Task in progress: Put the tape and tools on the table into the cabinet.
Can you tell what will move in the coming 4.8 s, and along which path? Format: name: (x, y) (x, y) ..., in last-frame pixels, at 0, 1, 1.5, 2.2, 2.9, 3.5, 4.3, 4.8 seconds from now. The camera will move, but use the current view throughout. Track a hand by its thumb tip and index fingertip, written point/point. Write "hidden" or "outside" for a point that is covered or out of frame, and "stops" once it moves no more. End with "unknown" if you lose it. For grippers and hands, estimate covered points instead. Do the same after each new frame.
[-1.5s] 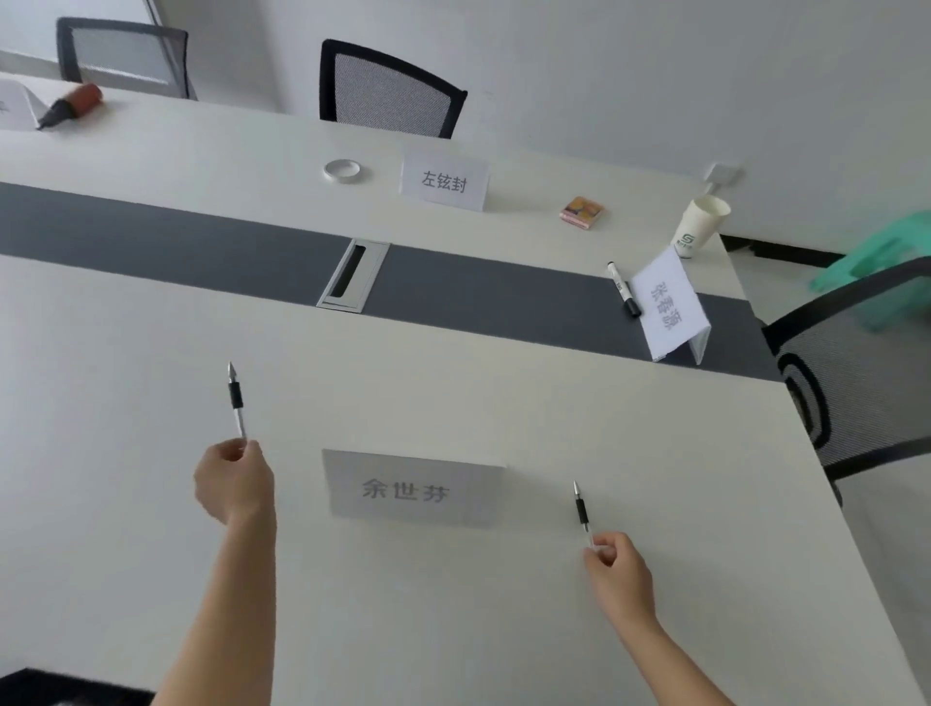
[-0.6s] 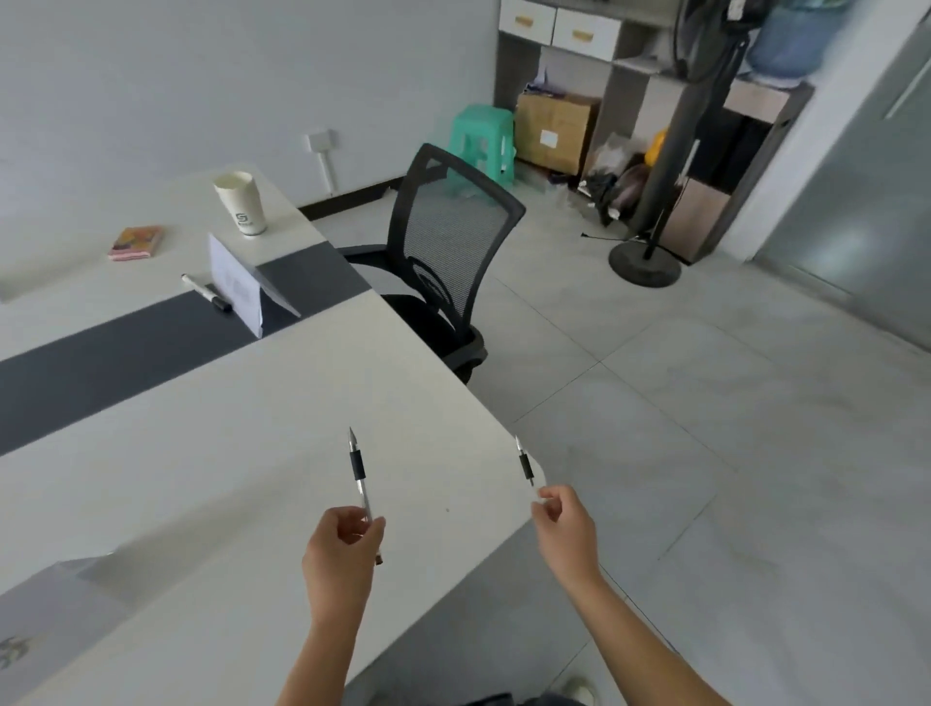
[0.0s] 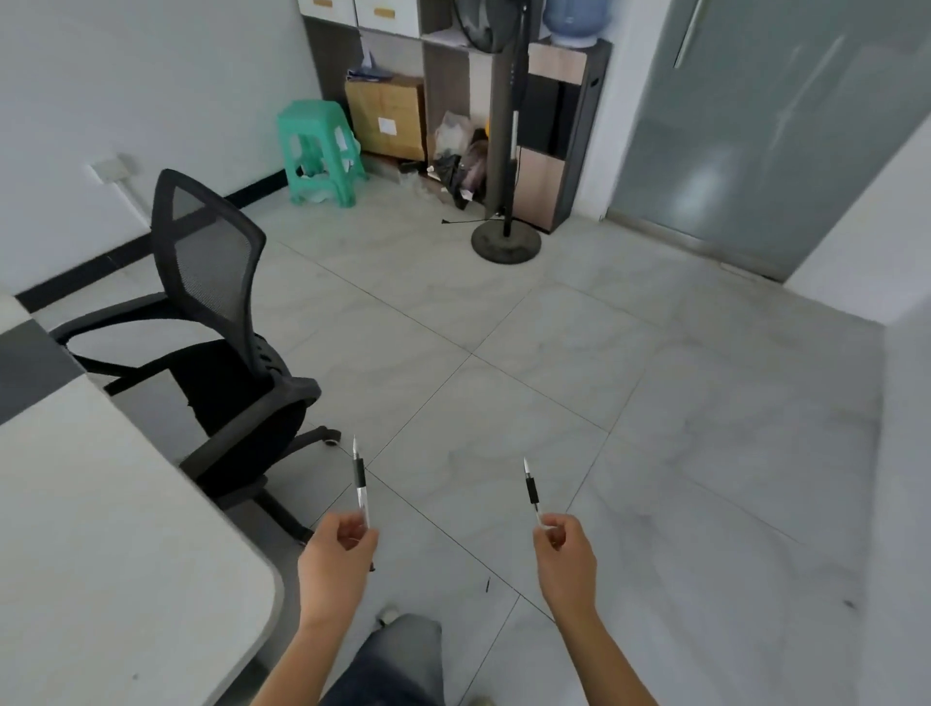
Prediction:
black gel pen: (362, 504) (379, 214) (327, 156) (279, 109) (287, 59) (303, 7) outside outside
black gel pen: (538, 512) (472, 212) (418, 151) (354, 105) (357, 62) (359, 8) outside outside
left hand: (372, 529)/(371, 517) (388, 223)/(385, 221) (337, 160)/(334, 161) (285, 114)/(283, 112) (294, 64)/(291, 62) (307, 11)/(306, 12) outside outside
right hand: (539, 525)/(538, 519) (476, 218)/(473, 215) (422, 156)/(419, 153) (353, 112)/(353, 103) (356, 67)/(356, 61) (357, 13)/(356, 7) outside outside

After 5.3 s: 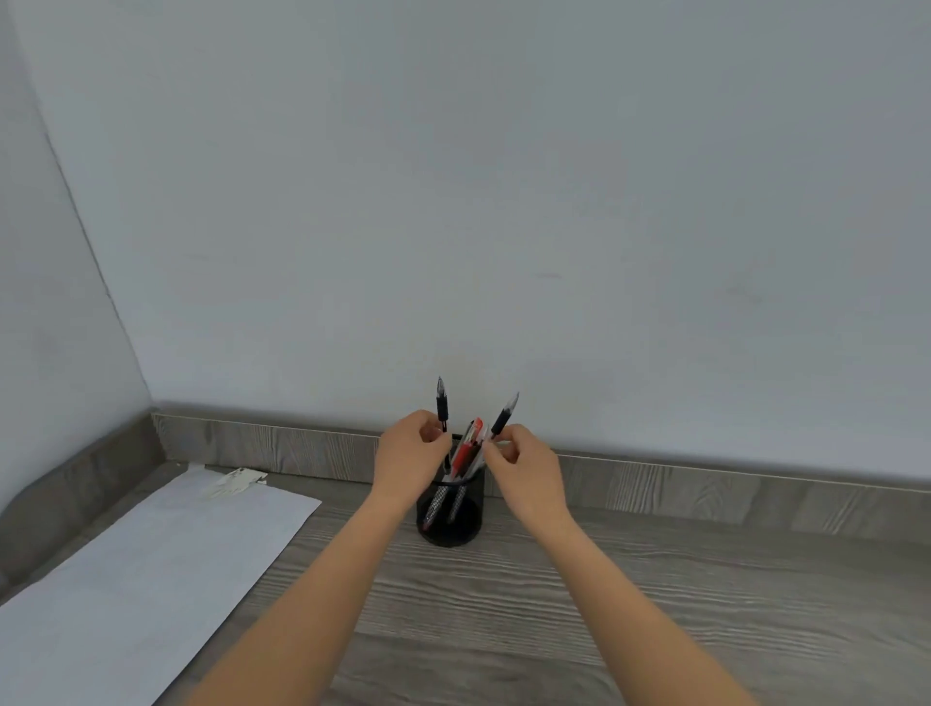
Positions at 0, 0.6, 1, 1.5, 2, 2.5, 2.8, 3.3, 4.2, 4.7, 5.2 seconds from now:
left hand: (447, 429)/(445, 423) (381, 481)/(382, 470) outside unknown
right hand: (482, 434)/(485, 437) (501, 487)/(501, 466) (417, 624)/(419, 620) unknown

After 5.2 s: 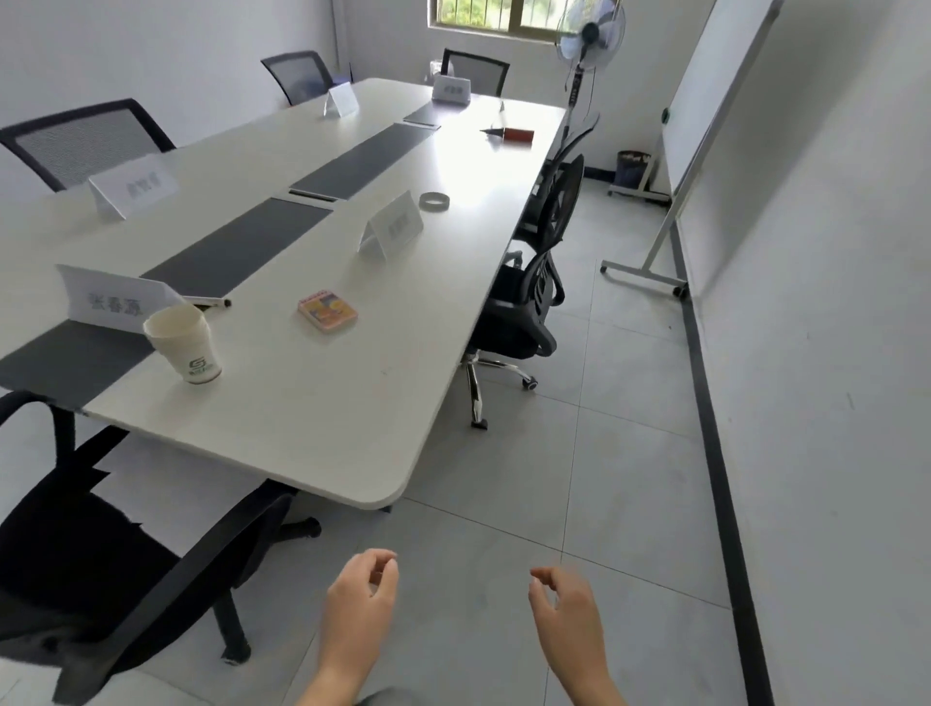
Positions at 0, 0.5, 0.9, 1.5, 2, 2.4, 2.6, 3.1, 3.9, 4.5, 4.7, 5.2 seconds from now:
white tape roll: (433, 201) (433, 201) (433, 201) (433, 201) (433, 201) (433, 201) (433, 201) (433, 201) (433, 201) (431, 199) (445, 202) (474, 172)
red and black hand pump: (511, 134) (511, 134) (511, 134) (511, 134) (511, 134) (511, 134) (511, 134) (511, 134) (487, 151) (473, 166) stops
left hand: (394, 566)/(406, 569) (439, 378)/(451, 370) (489, 293)/(498, 290) (540, 195)/(538, 199) (542, 160)/(539, 165) (531, 161)/(529, 166) (515, 177)/(510, 182) (504, 172)/(497, 183) (500, 174)/(491, 176) (453, 192)/(442, 195) (470, 200)/(462, 198) (499, 178)/(495, 167)
right hand: (528, 582)/(521, 575) (554, 426)/(546, 422) (583, 365)/(579, 358) (654, 257)/(648, 258) (648, 222)/(642, 222) (619, 188)/(615, 190) (597, 175)/(592, 178) (535, 130)/(530, 131) (501, 150)/(493, 144) (486, 162)/(477, 159) stops

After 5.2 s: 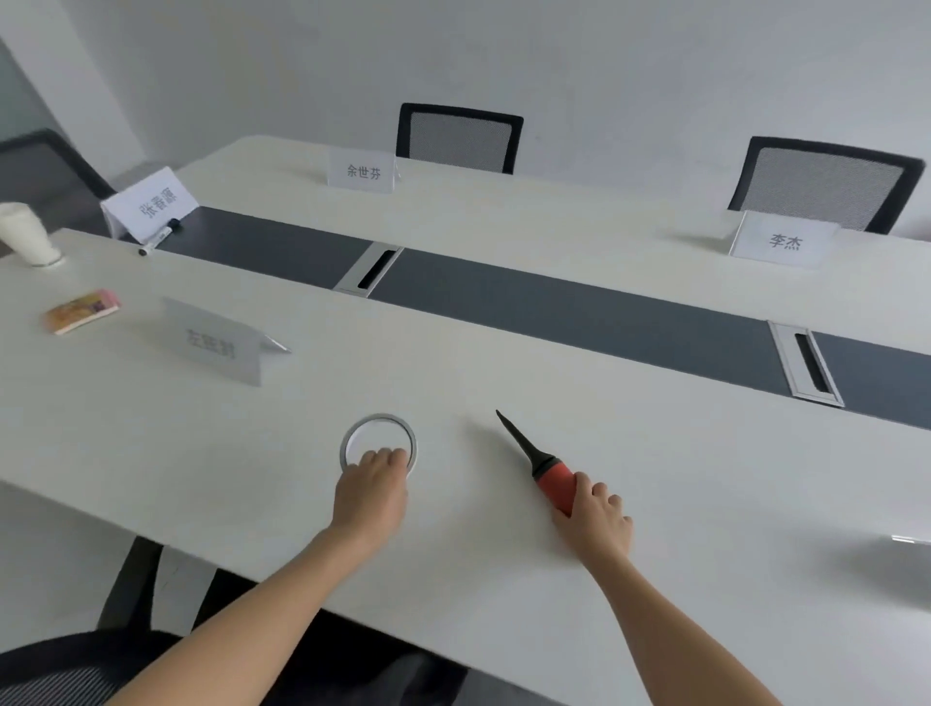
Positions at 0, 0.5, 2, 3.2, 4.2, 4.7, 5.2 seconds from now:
white tape roll: (378, 445) outside outside outside outside outside outside
red and black hand pump: (551, 475) (262, 434) outside outside outside outside outside
left hand: (376, 515)/(388, 493) outside outside outside outside outside outside
right hand: (560, 505)/(578, 482) (259, 485)/(287, 432) outside outside outside outside outside

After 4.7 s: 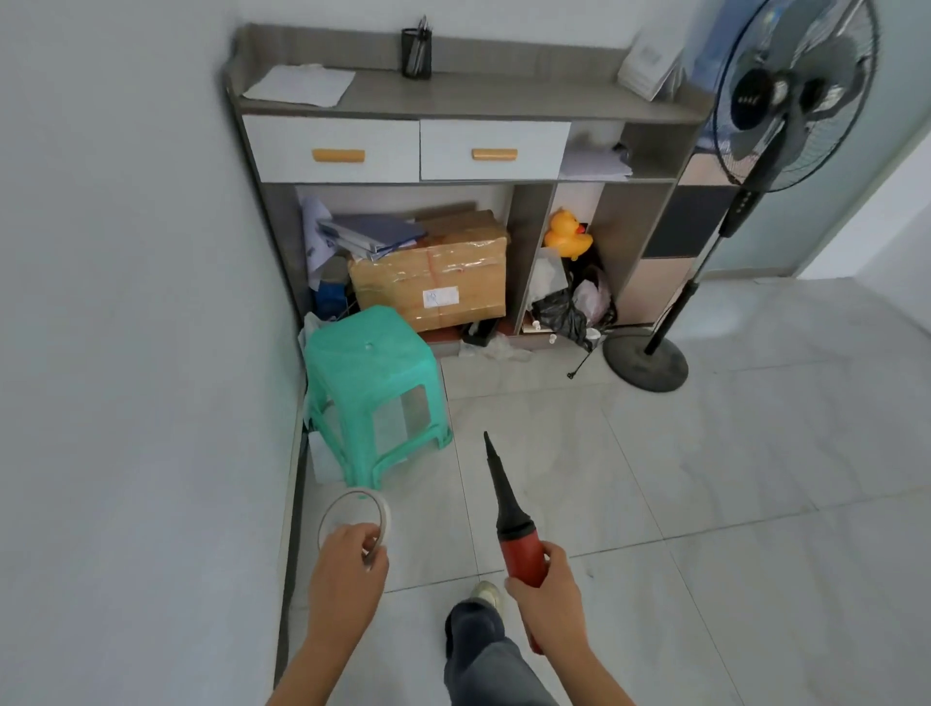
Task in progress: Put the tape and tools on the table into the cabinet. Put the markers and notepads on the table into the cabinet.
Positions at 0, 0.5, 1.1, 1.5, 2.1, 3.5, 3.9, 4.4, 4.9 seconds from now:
white tape roll: (354, 527) (443, 352) (412, 171) (410, 73) (391, 78) (397, 75) hidden hidden hidden
red and black hand pump: (518, 542) (542, 359) (500, 196) (492, 72) (436, 74) (426, 74) hidden hidden hidden
left hand: (379, 542)/(382, 539) (453, 378)/(454, 373) (419, 199)/(419, 195) (415, 91)/(415, 89) (391, 97)/(393, 104) (463, 253)/(462, 257) (517, 275)/(520, 281) (709, 431)/(702, 438) outside
right hand: (503, 582)/(530, 545) (535, 392)/(549, 375) (492, 221)/(506, 219) (485, 97)/(498, 94) (432, 81)/(435, 75) (527, 271)/(536, 273) (591, 320)/(597, 330) (816, 558)/(829, 577) outside

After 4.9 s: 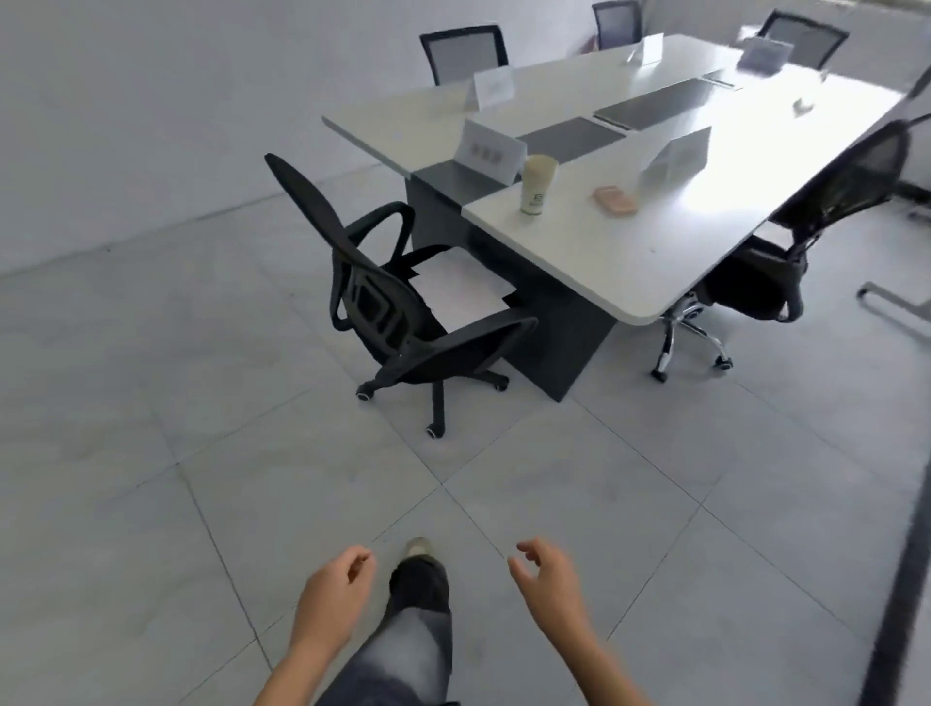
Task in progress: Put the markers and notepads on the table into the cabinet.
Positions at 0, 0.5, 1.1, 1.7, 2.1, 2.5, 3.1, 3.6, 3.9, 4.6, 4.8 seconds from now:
white marker with black cap: hidden hidden (528, 165) (528, 165) (528, 165) (527, 162) (626, 118) (713, 262) (835, 392) outside outside
small colorful spiral notepad: (615, 201) (615, 201) (615, 201) (615, 201) (615, 201) (613, 199) (652, 246) (757, 355) (842, 500) outside (694, 694)
left hand: (371, 559)/(377, 571) (458, 351)/(464, 354) (560, 295)/(569, 296) (617, 188)/(615, 192) (571, 134)/(572, 137) (541, 165)/(540, 171) (650, 123)/(652, 128) (746, 271)/(754, 274) (836, 395)/(855, 410) outside outside
right hand: (510, 553)/(515, 541) (548, 420)/(554, 416) (649, 298)/(652, 291) (661, 236)/(665, 234) (624, 196)/(635, 193) (601, 200)/(626, 188) (630, 250)/(658, 243) (743, 341)/(773, 358) (823, 466)/(856, 510) (787, 667)/outside (721, 665)/outside

